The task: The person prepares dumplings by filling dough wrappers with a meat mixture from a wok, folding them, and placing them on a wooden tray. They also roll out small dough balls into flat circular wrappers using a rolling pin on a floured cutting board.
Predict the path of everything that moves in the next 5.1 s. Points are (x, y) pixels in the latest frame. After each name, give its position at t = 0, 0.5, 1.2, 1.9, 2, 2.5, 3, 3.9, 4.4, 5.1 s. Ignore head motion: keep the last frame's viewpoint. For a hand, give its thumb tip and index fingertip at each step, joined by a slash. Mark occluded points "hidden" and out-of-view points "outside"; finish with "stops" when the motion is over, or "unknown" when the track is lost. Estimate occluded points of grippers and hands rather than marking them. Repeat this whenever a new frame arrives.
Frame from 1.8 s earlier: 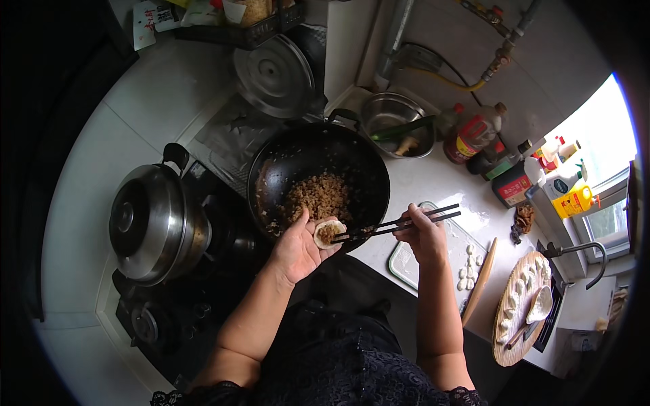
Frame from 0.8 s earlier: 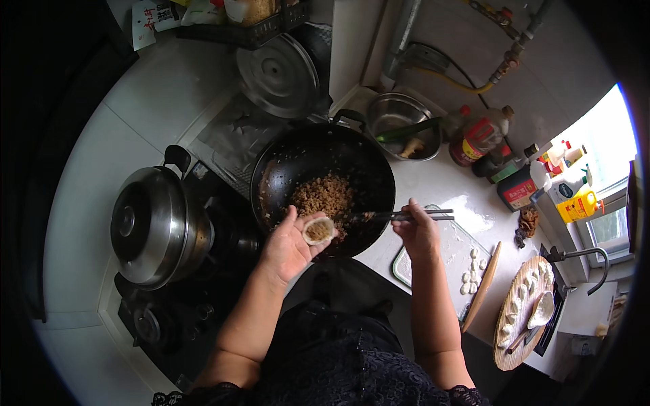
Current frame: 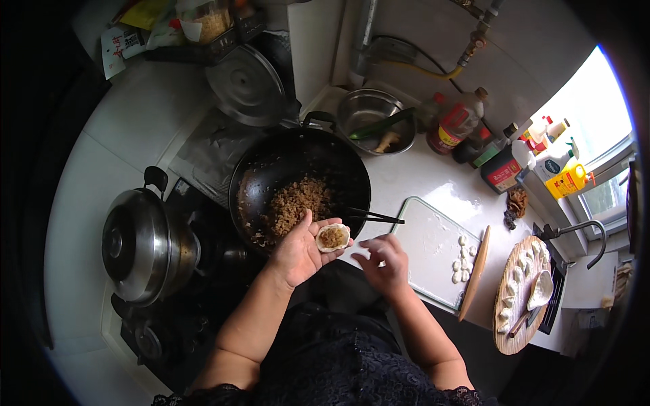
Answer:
meat-filled dumpling: (332, 238) (320, 235) (317, 227) (318, 228) (317, 228) (318, 230) (319, 236) (315, 238) (312, 240) (319, 237)
left hand: (305, 210)/(340, 221) (307, 223)/(328, 222) (315, 230)/(319, 214) (313, 226)/(318, 219) (312, 225)/(316, 217) (313, 228)/(317, 221) (317, 237)/(319, 224) (328, 248)/(316, 213) (329, 247)/(316, 209) (330, 246)/(327, 230)
right hand: (355, 256)/(364, 246) (325, 244)/(324, 235) (330, 234)/(332, 220) (330, 231)/(326, 231) (328, 229)/(326, 230) (328, 231)/(327, 231) (324, 238)/(325, 234) (330, 239)/(332, 234) (327, 241)/(327, 237) (328, 240)/(331, 231)

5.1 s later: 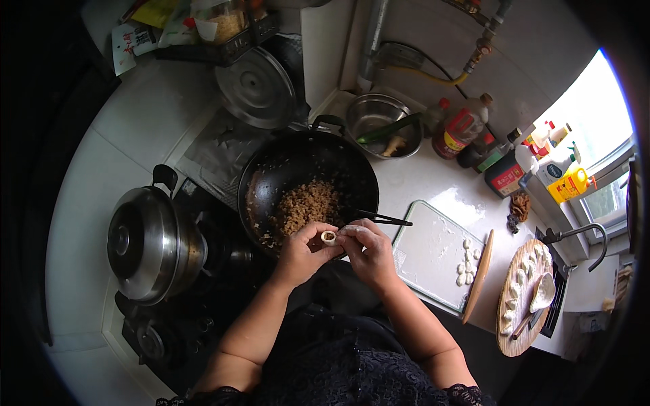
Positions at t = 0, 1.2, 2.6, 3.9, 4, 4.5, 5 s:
meat-filled dumpling: (329, 238) (334, 239) (416, 262) (466, 279) (464, 276) (457, 277) (456, 274)
left hand: (340, 247)/(337, 232) (341, 246)/(338, 228) (420, 272)/(421, 260) (467, 271)/(467, 272) (465, 267)/(465, 267) (458, 270)/(458, 268) (460, 274)/(456, 267)
right hand: (338, 241)/(341, 232) (342, 242)/(343, 233) (428, 260)/(428, 257) (472, 272)/(472, 270) (472, 271)/(469, 270) (463, 272)/(461, 270) (464, 276)/(459, 275)

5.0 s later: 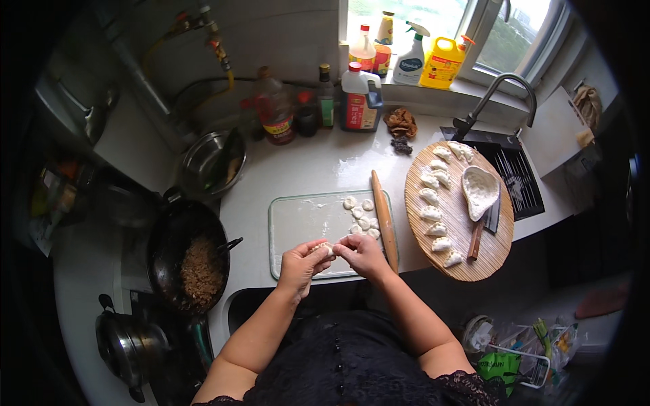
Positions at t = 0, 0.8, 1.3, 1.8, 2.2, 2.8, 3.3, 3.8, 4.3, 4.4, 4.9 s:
meat-filled dumpling: (327, 250) (412, 225) (446, 207) (446, 205) stops
wooden rolling pin: (385, 220) (385, 220) (385, 220) (385, 220) (385, 220) (385, 220) (380, 218) (362, 214) (360, 215) (359, 219) (341, 248)
small white dough piece: hidden hidden hidden hidden (371, 233) (365, 239) (344, 245) (336, 247) (328, 233) (329, 234) (333, 238)
left hand: (326, 248)/(326, 241) (408, 227)/(410, 216) (446, 205)/(442, 203) (437, 203)/(439, 195) (433, 201)/(436, 195) (362, 248)/(357, 239) (338, 251)/(328, 242) (337, 257)/(336, 248) (330, 250)/(328, 245) (341, 264)/(339, 251) (335, 261)/(313, 231)
right hand: (335, 246)/(336, 246) (420, 230)/(413, 222) (456, 210)/(449, 207) (455, 210)/(451, 205) (456, 208)/(454, 202) (371, 246)/(371, 240) (383, 244)/(391, 224) (372, 247)/(378, 227) (369, 251)/(375, 232) (370, 255)/(375, 235) (354, 260)/(361, 234)

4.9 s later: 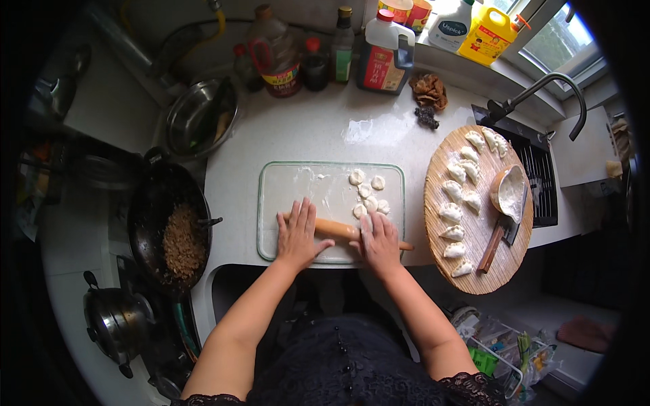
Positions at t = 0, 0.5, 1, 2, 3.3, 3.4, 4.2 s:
wooden rolling pin: (340, 230) (340, 225) (341, 237) (345, 230) (347, 225) (347, 230) (337, 252)
left hand: (332, 242)/(310, 205) (333, 234)/(309, 196) (324, 260)/(304, 222) (325, 236)/(313, 207) (330, 225)/(324, 198) (328, 230)/(323, 203) (305, 252)/(310, 237)
right hand: (353, 244)/(365, 216) (345, 240)/(371, 205) (354, 260)/(364, 234) (354, 247)/(376, 216) (358, 251)/(385, 222) (356, 260)/(381, 229) (363, 263)/(373, 245)

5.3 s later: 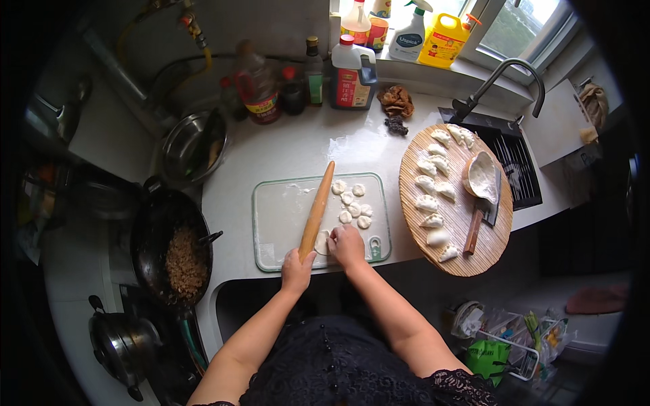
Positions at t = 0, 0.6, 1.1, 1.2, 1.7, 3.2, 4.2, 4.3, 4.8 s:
wooden rolling pin: (315, 216) (300, 209) (309, 197) (328, 192) (339, 190) (430, 188) (276, 178) (265, 188) (284, 206)
small white dough piece: (324, 242) (321, 242) (366, 221) (420, 211) (463, 221) stops
small white dough piece: (365, 222) (365, 222) (365, 222) (365, 222) (365, 222) (365, 222) (365, 222) (365, 222) (331, 220)
left hand: (314, 253)/(300, 251) (304, 248)/(291, 248) (310, 244)/(301, 244) (323, 242)/(315, 241) (335, 237)/(327, 240) (410, 233)/(399, 225) (284, 222)/(280, 227) (274, 231)/(270, 236) (285, 247)/(276, 246)
right hand: (331, 237)/(335, 235) (327, 237)/(333, 238) (379, 219)/(375, 211) (427, 210)/(423, 205) (468, 215)/(471, 209) (464, 184)/(465, 179) (317, 222)/(313, 219) (328, 222)/(321, 221) (316, 259)/(322, 232)

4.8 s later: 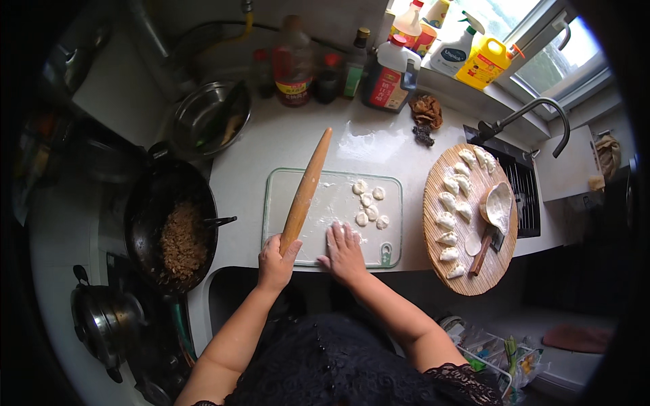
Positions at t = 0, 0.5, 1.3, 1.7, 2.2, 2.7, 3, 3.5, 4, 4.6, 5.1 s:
wooden rolling pin: (303, 198) (310, 197) (317, 197) (317, 205) (338, 233) (339, 224) (340, 231) (346, 209) (331, 247) (331, 248) (336, 241)
small white dough piece: (331, 227) (321, 217) (333, 229) (340, 236) (340, 236) (340, 236) (340, 236) (341, 232) (336, 243) stops
left hand: (299, 242)/(287, 238) (305, 239)/(293, 236) (311, 239)/(299, 235) (308, 245)/(295, 236) (316, 244)/(311, 222) (324, 225)/(314, 197) (323, 235)/(312, 205) (337, 246)/(334, 228) (308, 257)/(302, 233) (311, 250)/(303, 224) (319, 244)/(310, 217)
right hand: (323, 256)/(333, 229) (313, 253)/(331, 220) (318, 267)/(335, 229) (342, 247)/(359, 221) (362, 241)/(375, 217) (356, 251)/(381, 221) (357, 257)/(379, 225) (378, 242)/(382, 227) (368, 256)/(366, 242) (347, 268)/(373, 237) (352, 261)/(379, 232)

